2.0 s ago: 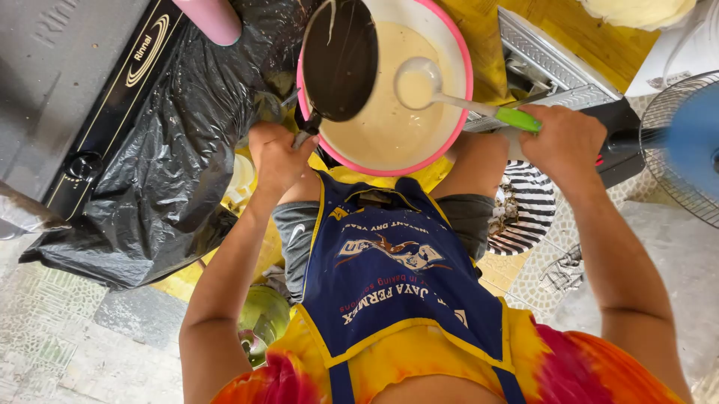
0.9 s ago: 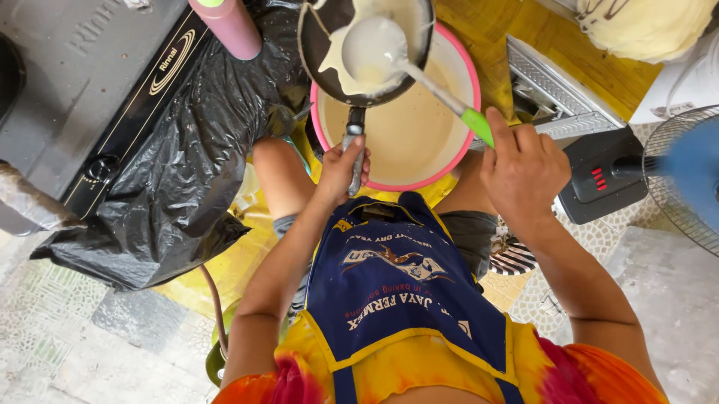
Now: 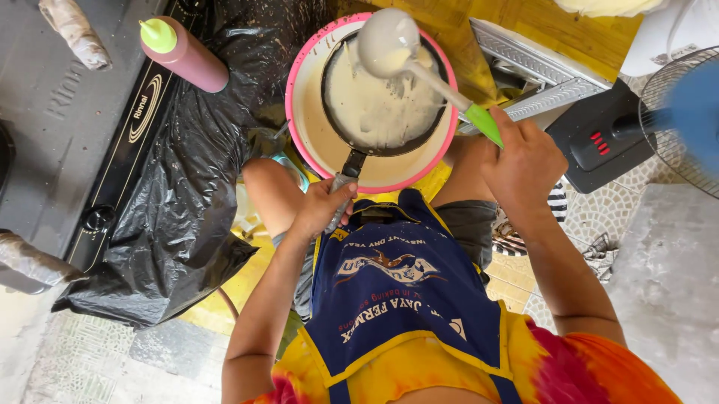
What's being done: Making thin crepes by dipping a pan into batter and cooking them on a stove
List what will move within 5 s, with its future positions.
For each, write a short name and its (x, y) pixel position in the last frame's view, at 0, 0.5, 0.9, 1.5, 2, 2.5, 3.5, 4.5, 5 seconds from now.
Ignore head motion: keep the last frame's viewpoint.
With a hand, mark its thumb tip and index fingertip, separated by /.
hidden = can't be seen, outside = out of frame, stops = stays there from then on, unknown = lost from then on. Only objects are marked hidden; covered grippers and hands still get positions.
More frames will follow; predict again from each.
black crepe pan with wrapped handle: (384, 92) (356, 85) (369, 115) (351, 102) (338, 95) outside (89, 44) stops
black crepe pan with wrapped handle: (74, 31) (74, 31) (64, 26) (49, 18) (36, 11) outside outside outside (101, 196)
ladle with green handle: (435, 82) (466, 84) (424, 158) (416, 166) (430, 172) (445, 178) stops
left hand: (353, 184)/(351, 195) (335, 181)/(315, 178) (293, 171)/(293, 178) (305, 174)/(302, 176) (334, 188)/(329, 197) outside/(98, 25) (173, 144)/(193, 179) (289, 187)/(273, 163) (219, 284)/(224, 278)
right hand: (494, 133)/(494, 108) (506, 139)/(518, 116) (455, 171)/(455, 168) (414, 174)/(421, 156) (58, 25)/(90, 23) outside (586, 68)/(640, 27) (275, 154)/(272, 179) (184, 81)/(192, 19)

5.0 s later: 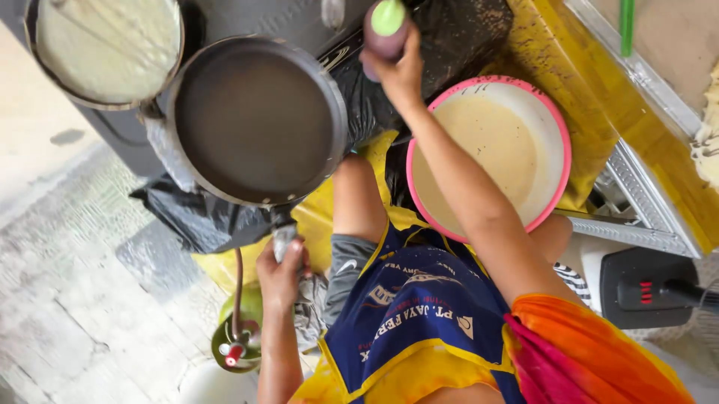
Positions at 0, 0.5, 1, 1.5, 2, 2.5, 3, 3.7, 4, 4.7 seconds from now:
black crepe pan with wrapped handle: (257, 121) (470, 175) (506, 184) (503, 173) (368, 99) (429, 19) outside outside outside outside
pink squeeze bottle with green cap: (383, 39) (534, 230) (592, 253) (574, 199) (521, 118) (477, 106) (439, 96) stops
left hand: (297, 243)/(300, 240) (416, 247)/(407, 257) (444, 250)/(434, 261) (442, 248)/(431, 257) (366, 233)/(366, 226) (422, 230)/(419, 221) (656, 220)/(650, 208) outside outside outside
right hand: (365, 62)/(406, 20) (507, 225)/(531, 193) (552, 247)/(581, 223) (541, 208)/(570, 183) (505, 117)/(537, 77) (495, 126)/(517, 95) unknown

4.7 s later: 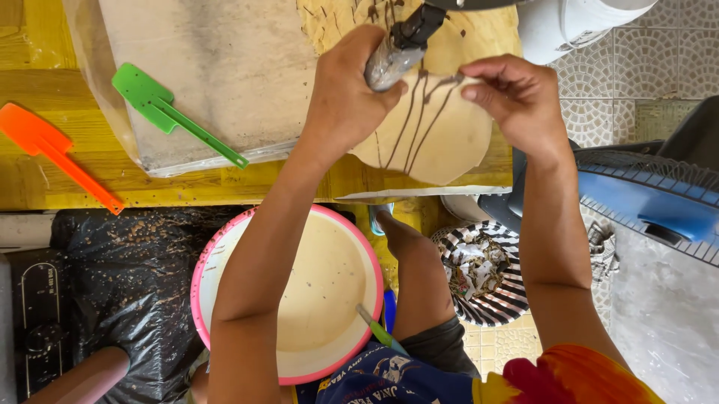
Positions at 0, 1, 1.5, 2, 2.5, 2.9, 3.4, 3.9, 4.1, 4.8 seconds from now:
black crepe pan with wrapped handle: (455, 4) (139, 207) (230, 311) (251, 315) (253, 305) (219, 318) (218, 293) (298, 299) (305, 283) (311, 265)
ladle with green handle: (379, 329) (379, 329) (366, 302) (342, 301) (272, 378) (228, 391) outside (307, 337) (311, 318) outside
thin crepe with chocolate stripes: (425, 126) (418, 93) stops
left hand: (398, 87)/(393, 48) (278, 307)/(256, 311) (277, 382)/outside (273, 387)/(260, 397) (264, 368)/(278, 373) (247, 383)/(268, 376) (291, 349)/(293, 353) (300, 347)/(305, 353) (314, 358)/(311, 356) (345, 365)/(341, 364)

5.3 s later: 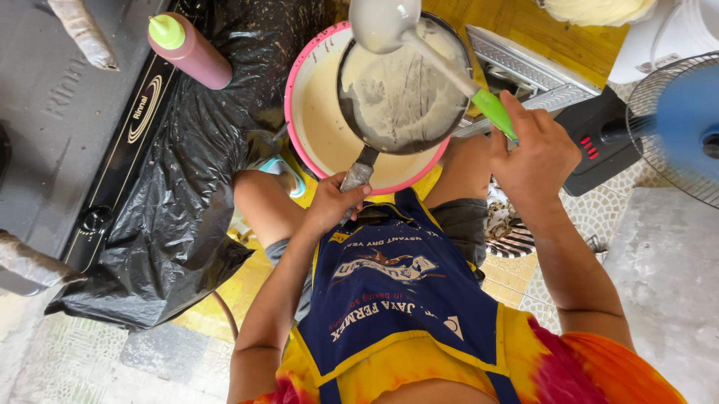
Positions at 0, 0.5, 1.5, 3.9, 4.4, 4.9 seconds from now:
black crepe pan with wrapped handle: (403, 83) (383, 52) (358, 88) hidden outside outside
black crepe pan with wrapped handle: (36, 260) (36, 260) (36, 260) hidden outside (53, 186)
ladle with green handle: (436, 62) (403, 101) (415, 163) (452, 209) stops
left hand: (368, 188)/(360, 189) (357, 161)/(348, 166) (304, 164)/(296, 157) unknown
right hand: (497, 125)/(500, 94) (474, 149)/(474, 125) (436, 174)/(428, 162) unknown

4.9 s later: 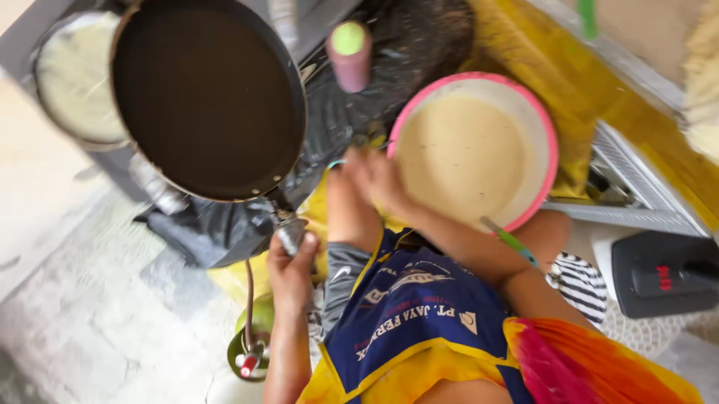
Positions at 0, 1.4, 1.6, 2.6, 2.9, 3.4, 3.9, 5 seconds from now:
black crepe pan with wrapped handle: (208, 99) (502, 186) (382, 130) outside outside outside (528, 14) (478, 143)
ladle with green handle: (509, 241) (509, 241) (509, 241) (509, 241) (509, 241) (509, 241) (509, 241) (571, 214)
pink squeeze bottle with green cap: (351, 56) (582, 266) (541, 135) (357, 99) stops
left hand: (317, 238)/(309, 231) (439, 260)/(432, 271) (366, 263)/(369, 265) (532, 64)/(533, 42) (557, 39)/(564, 4) (568, 77)/(572, 58) (526, 152)/(517, 141) (428, 200)/(410, 208)
right hand: (349, 163)/(352, 158) (553, 253)/(585, 232) (525, 130)/(566, 94) outside outside outside (610, 237)/(625, 224) (636, 262)/(644, 238)

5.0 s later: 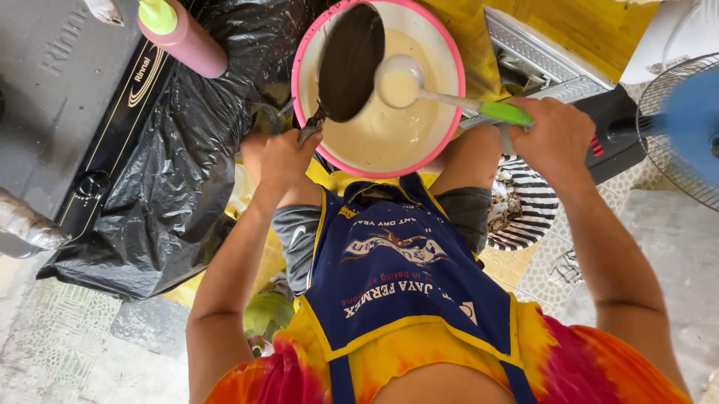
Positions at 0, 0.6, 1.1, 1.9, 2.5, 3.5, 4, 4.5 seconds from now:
black crepe pan with wrapped handle: (103, 11) (103, 11) (103, 11) (103, 11) (103, 11) (103, 11) (103, 11) outside
black crepe pan with wrapped handle: (352, 63) (325, 48) (340, 28) (415, 80) (427, 73) (376, 70) (362, 60) outside
ladle with green handle: (452, 101) (419, 24) (414, 70) (482, 60) (453, 64) (413, 149) hidden hidden
left hand: (316, 135)/(304, 151) (301, 123)/(311, 146) (350, 133)/(350, 144) (368, 165)/(358, 171) (381, 172)/(373, 177) (325, 151)/(309, 150) (346, 151)/(347, 161) (252, 63)/(260, 80)
right hand: (517, 124)/(516, 99) (489, 87)/(485, 48) (505, 121)/(488, 95) (521, 131)/(527, 102) (519, 125)/(517, 95) (431, 166)/(432, 149) outside outside

